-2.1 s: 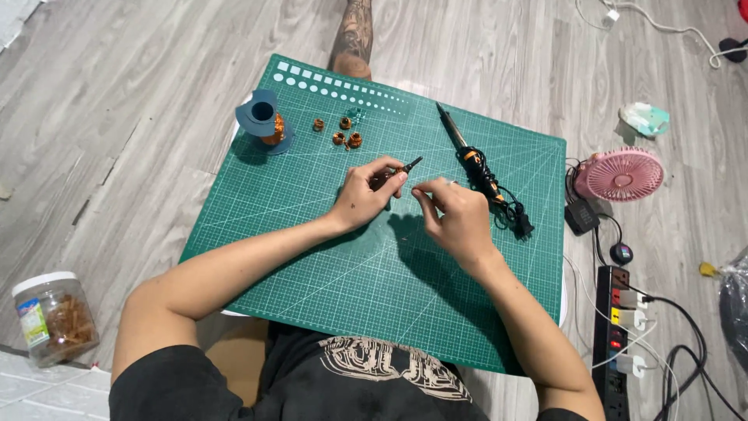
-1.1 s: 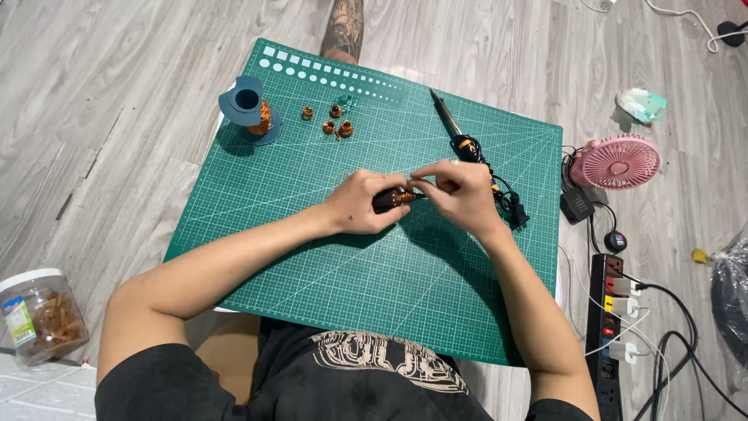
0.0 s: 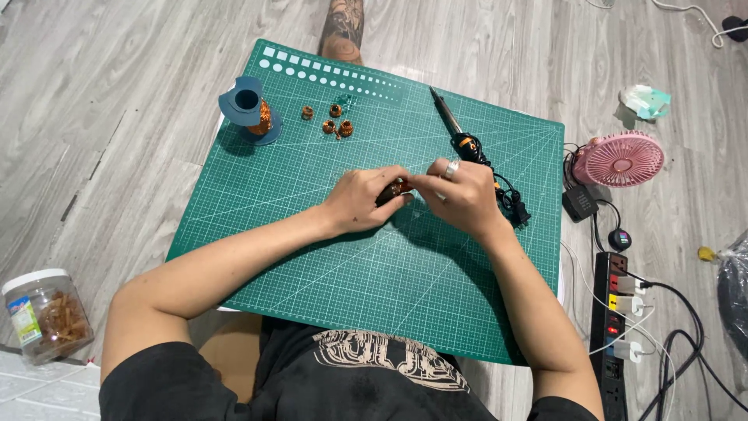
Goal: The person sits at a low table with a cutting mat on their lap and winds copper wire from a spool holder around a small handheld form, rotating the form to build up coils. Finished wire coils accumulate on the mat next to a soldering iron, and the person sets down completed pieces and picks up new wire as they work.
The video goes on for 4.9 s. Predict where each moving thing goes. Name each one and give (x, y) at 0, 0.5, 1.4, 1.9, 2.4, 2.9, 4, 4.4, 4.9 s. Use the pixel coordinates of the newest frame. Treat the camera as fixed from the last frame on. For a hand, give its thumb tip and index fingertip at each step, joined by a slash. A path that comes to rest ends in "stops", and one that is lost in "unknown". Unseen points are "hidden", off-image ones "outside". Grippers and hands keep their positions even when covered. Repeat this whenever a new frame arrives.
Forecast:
copper-wound motor armature: (387, 192) (401, 204) (385, 203) (386, 198) (397, 194) (397, 192) (396, 190) (400, 185) (389, 176)
left hand: (403, 198)/(409, 178) (400, 204)/(416, 182) (398, 392)/(443, 389) (346, 413)/(372, 402) (401, 210)/(408, 178) (406, 201)/(412, 181) (396, 198)/(413, 173) (410, 189)/(417, 171) (399, 179)/(406, 159)
right hand: (419, 174)/(418, 184) (420, 189)/(416, 186) (414, 191)/(414, 188) (416, 187)/(415, 186) (416, 189)/(415, 186) (418, 179)/(417, 176) (421, 168)/(424, 171) (419, 169)/(419, 165) (413, 185)/(410, 183)

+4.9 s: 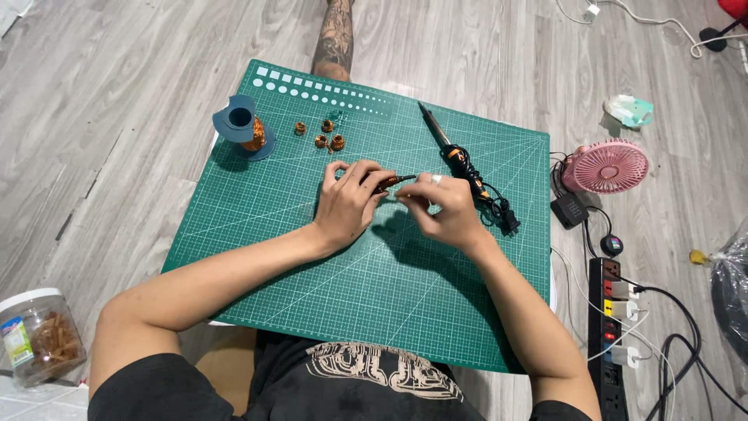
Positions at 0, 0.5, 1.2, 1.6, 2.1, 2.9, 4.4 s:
copper-wound motor armature: (379, 186) (380, 190) (389, 195) (363, 173) (374, 187) (378, 193) (373, 202)
left hand: (388, 189)/(394, 170) (387, 194)/(387, 185) (397, 201)/(406, 182) (378, 168)/(379, 144) (391, 191)/(396, 173) (390, 196)/(395, 181) (391, 204)/(391, 192)
right hand: (401, 194)/(398, 192) (420, 176)/(416, 180) (429, 163)/(429, 169) (409, 179)/(408, 174) (408, 186)/(399, 187) (404, 175)/(406, 171) (398, 189)/(399, 190)

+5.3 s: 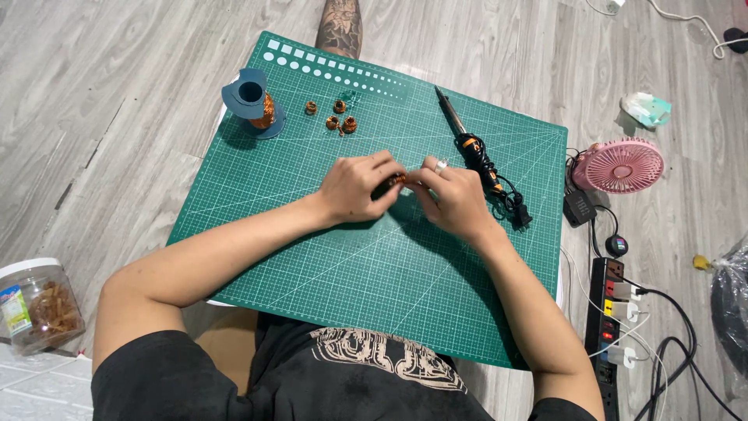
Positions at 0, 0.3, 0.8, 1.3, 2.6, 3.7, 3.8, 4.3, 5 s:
left hand: (401, 185)/(401, 174) (397, 196)/(407, 177) (400, 194)/(412, 176) (396, 176)/(399, 160) (400, 182)/(402, 167) (400, 206)/(399, 194) (400, 206)/(398, 190) (400, 187)/(402, 172) (400, 174)/(398, 159)

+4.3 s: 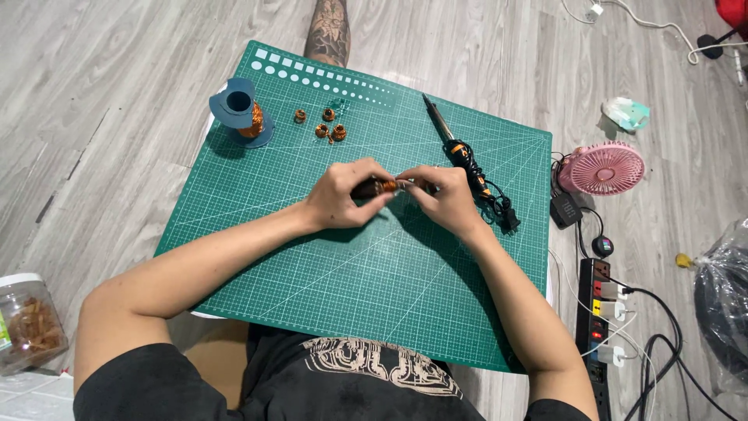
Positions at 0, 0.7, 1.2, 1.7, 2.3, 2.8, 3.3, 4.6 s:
copper-wound motor armature: (370, 188) (373, 181) (364, 169) (374, 188) (369, 191) (359, 154) (361, 155) (380, 197)
left hand: (390, 193)/(392, 179) (390, 181)/(388, 166) (383, 165)/(378, 162) (394, 189)/(390, 187) (391, 201)/(398, 183) (378, 152)/(378, 145) (382, 154)/(381, 143) (393, 201)/(389, 190)
right hand: (402, 184)/(402, 181) (395, 189)/(393, 192) (416, 175)/(412, 187) (431, 156)/(431, 156) (406, 180)/(414, 183) (402, 195)/(395, 198) (400, 203)/(387, 210) (427, 161)/(415, 168)

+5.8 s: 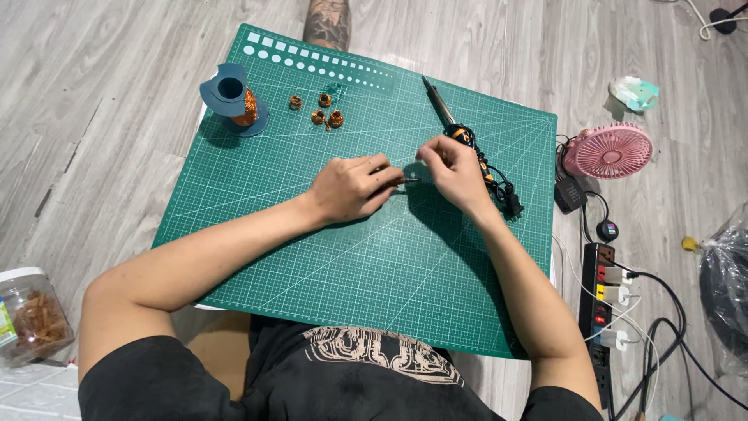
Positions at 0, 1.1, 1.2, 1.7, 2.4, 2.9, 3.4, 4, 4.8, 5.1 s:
copper-wound motor armature: (383, 182) (380, 183) (383, 188) (385, 195) (378, 170) (387, 180) (389, 185) (376, 164) (373, 170) (375, 186)
left hand: (393, 184)/(399, 175) (390, 186)/(392, 173) (390, 194)/(392, 177) (386, 199)/(400, 185) (387, 174)/(396, 159) (386, 185)/(399, 170) (396, 186)/(407, 174) (392, 167)/(396, 146) (392, 170)/(391, 161) (398, 189)/(398, 179)
right hand: (422, 153)/(418, 155) (403, 175)/(395, 173) (405, 173)/(396, 173) (406, 169)/(409, 167) (406, 174)/(403, 172) (410, 167)/(412, 167) (412, 166)/(414, 161) (399, 175)/(396, 169) (406, 173)/(403, 168) (402, 169)/(404, 163)

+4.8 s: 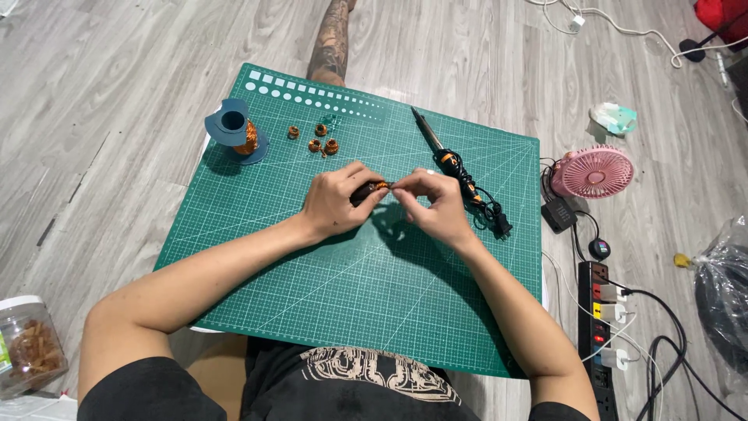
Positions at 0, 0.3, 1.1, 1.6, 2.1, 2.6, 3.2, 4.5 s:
copper-wound motor armature: (365, 191) (367, 206) (366, 206) (364, 195) (362, 181) stops
left hand: (383, 190)/(381, 182) (389, 207)/(388, 198) (387, 211)/(391, 200) (382, 204)/(387, 188) (379, 186)/(381, 169) (384, 186)/(381, 170) (383, 182)/(379, 170) (379, 179)/(379, 170)

